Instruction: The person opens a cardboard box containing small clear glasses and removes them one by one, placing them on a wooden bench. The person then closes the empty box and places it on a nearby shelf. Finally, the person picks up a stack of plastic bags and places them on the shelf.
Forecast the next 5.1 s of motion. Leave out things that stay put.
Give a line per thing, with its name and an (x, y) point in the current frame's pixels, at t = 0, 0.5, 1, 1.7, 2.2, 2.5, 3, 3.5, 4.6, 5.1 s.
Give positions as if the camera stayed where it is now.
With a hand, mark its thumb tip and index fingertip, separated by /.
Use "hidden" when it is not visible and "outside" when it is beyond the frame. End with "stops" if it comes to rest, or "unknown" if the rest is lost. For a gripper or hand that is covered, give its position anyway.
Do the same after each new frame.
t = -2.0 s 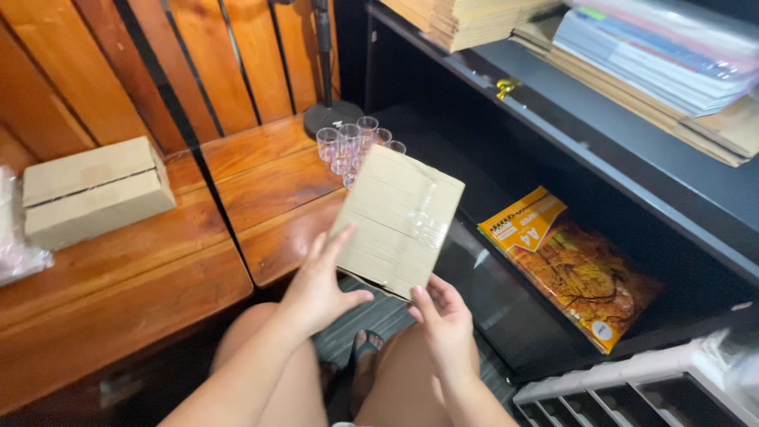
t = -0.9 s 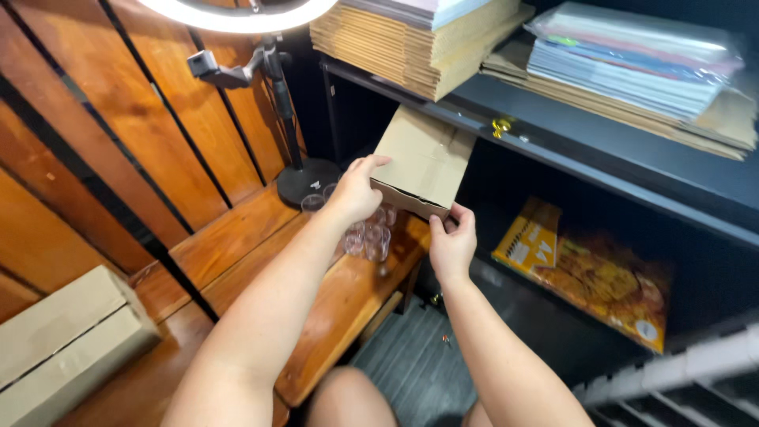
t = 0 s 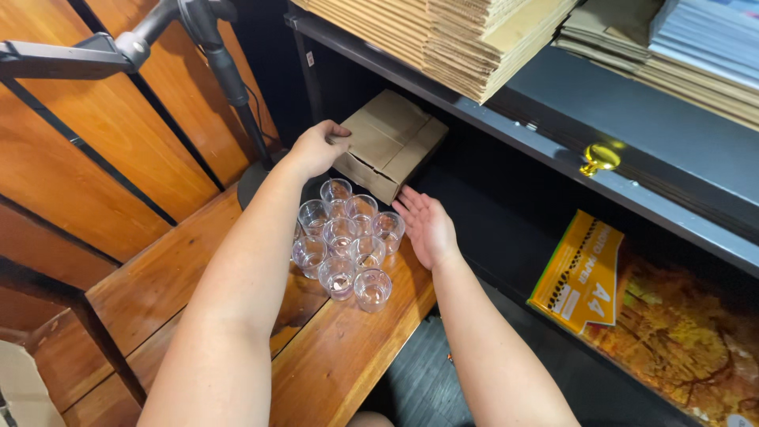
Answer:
left hand: (347, 146)/(350, 134) (346, 149)/(332, 135) (344, 143)/(330, 135) (331, 216)/(327, 209) (311, 389)/(312, 376) (332, 384)/(328, 371) outside outside outside outside
right hand: (424, 196)/(406, 186) (413, 186)/(399, 178) (404, 187)/(390, 181) (447, 253)/(435, 244) (437, 354)/(428, 348) (411, 375)/(406, 361) outside/(321, 422) outside/(303, 420) (304, 415)/(301, 409) (302, 425)/(293, 418)

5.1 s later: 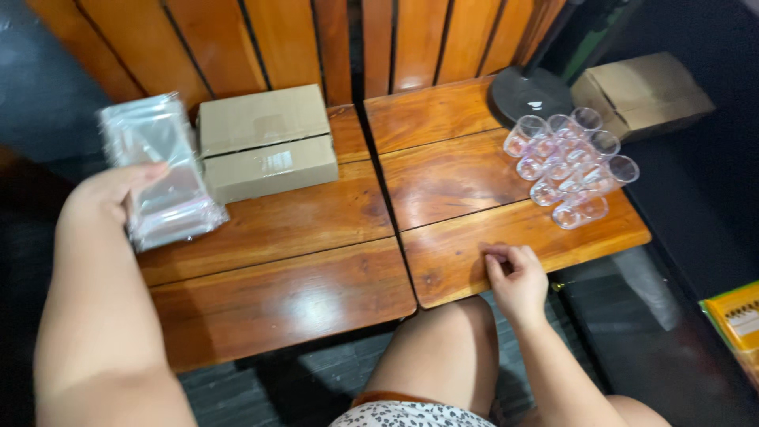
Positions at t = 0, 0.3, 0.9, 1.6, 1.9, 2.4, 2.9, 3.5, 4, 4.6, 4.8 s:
large stack of clear plastic bags: (160, 172) (140, 203) (412, 235) (493, 220) (508, 226) (511, 224) (514, 227) (515, 234) (531, 234) stops
thin pack of clear plastic bags: hidden hidden hidden hidden hidden hidden hidden (515, 239) (587, 263) outside outside
left hand: (169, 168)/(166, 178) (132, 204)/(142, 205) (441, 216)/(400, 211) (505, 226)/(453, 194) (501, 205)/(479, 171) (487, 282)/(482, 241) (476, 278)/(481, 251) (463, 264)/(458, 240) (544, 285)/(528, 247) outside outside
right hand: (490, 258)/(487, 250) (493, 257)/(490, 250) (517, 275)/(493, 240) (522, 247)/(534, 234) (526, 265)/(538, 244) (504, 311)/(528, 265) (528, 293)/(528, 283) (537, 307)/(537, 296) (621, 358)/(628, 340) outside outside

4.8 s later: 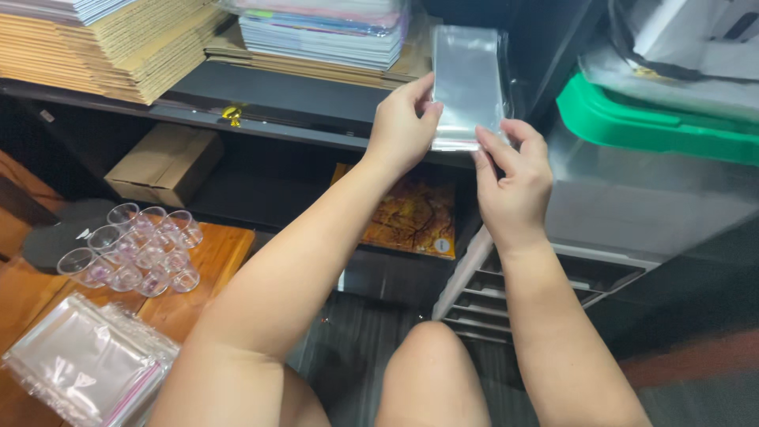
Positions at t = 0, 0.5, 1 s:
left hand: (439, 102)/(433, 74) (444, 134)/(440, 113) (447, 129)/(450, 115)

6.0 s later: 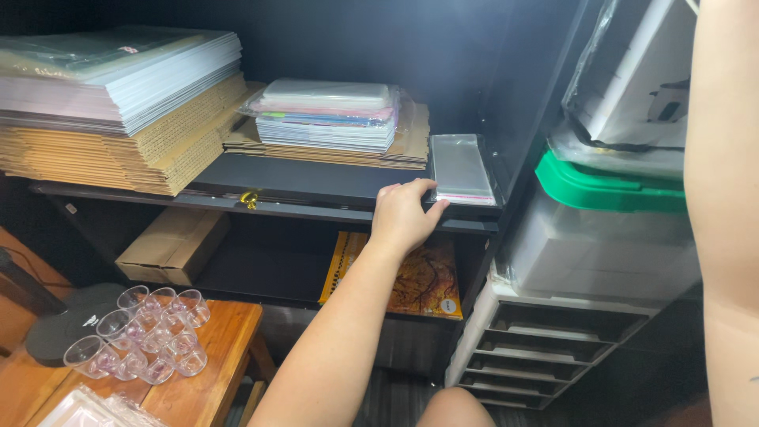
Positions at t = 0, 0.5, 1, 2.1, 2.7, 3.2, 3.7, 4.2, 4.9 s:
left hand: (442, 204)/(433, 184) (442, 203)/(434, 185) (445, 200)/(432, 183) (439, 212)/(434, 182) outside outside outside outside outside

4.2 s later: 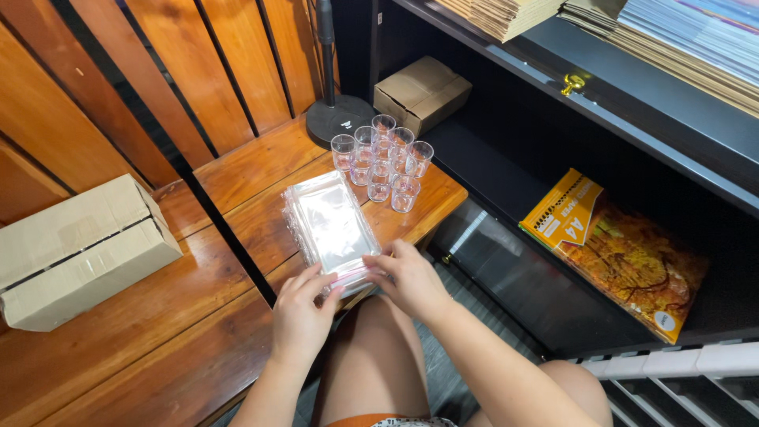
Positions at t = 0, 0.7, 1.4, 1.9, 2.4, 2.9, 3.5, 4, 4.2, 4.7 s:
thin pack of clear plastic bags with pink strip: (333, 234) (336, 238) (338, 240) (396, 210) outside outside outside outside outside outside
left hand: (338, 288)/(335, 275) (323, 284)/(316, 263) (337, 292)/(320, 273) (387, 278)/(371, 249) (744, 223)/(748, 177) outside outside outside outside outside
right hand: (368, 275)/(366, 259) (369, 270)/(373, 260) (375, 273)/(378, 260) (436, 259)/(440, 237) outside outside outside outside outside outside

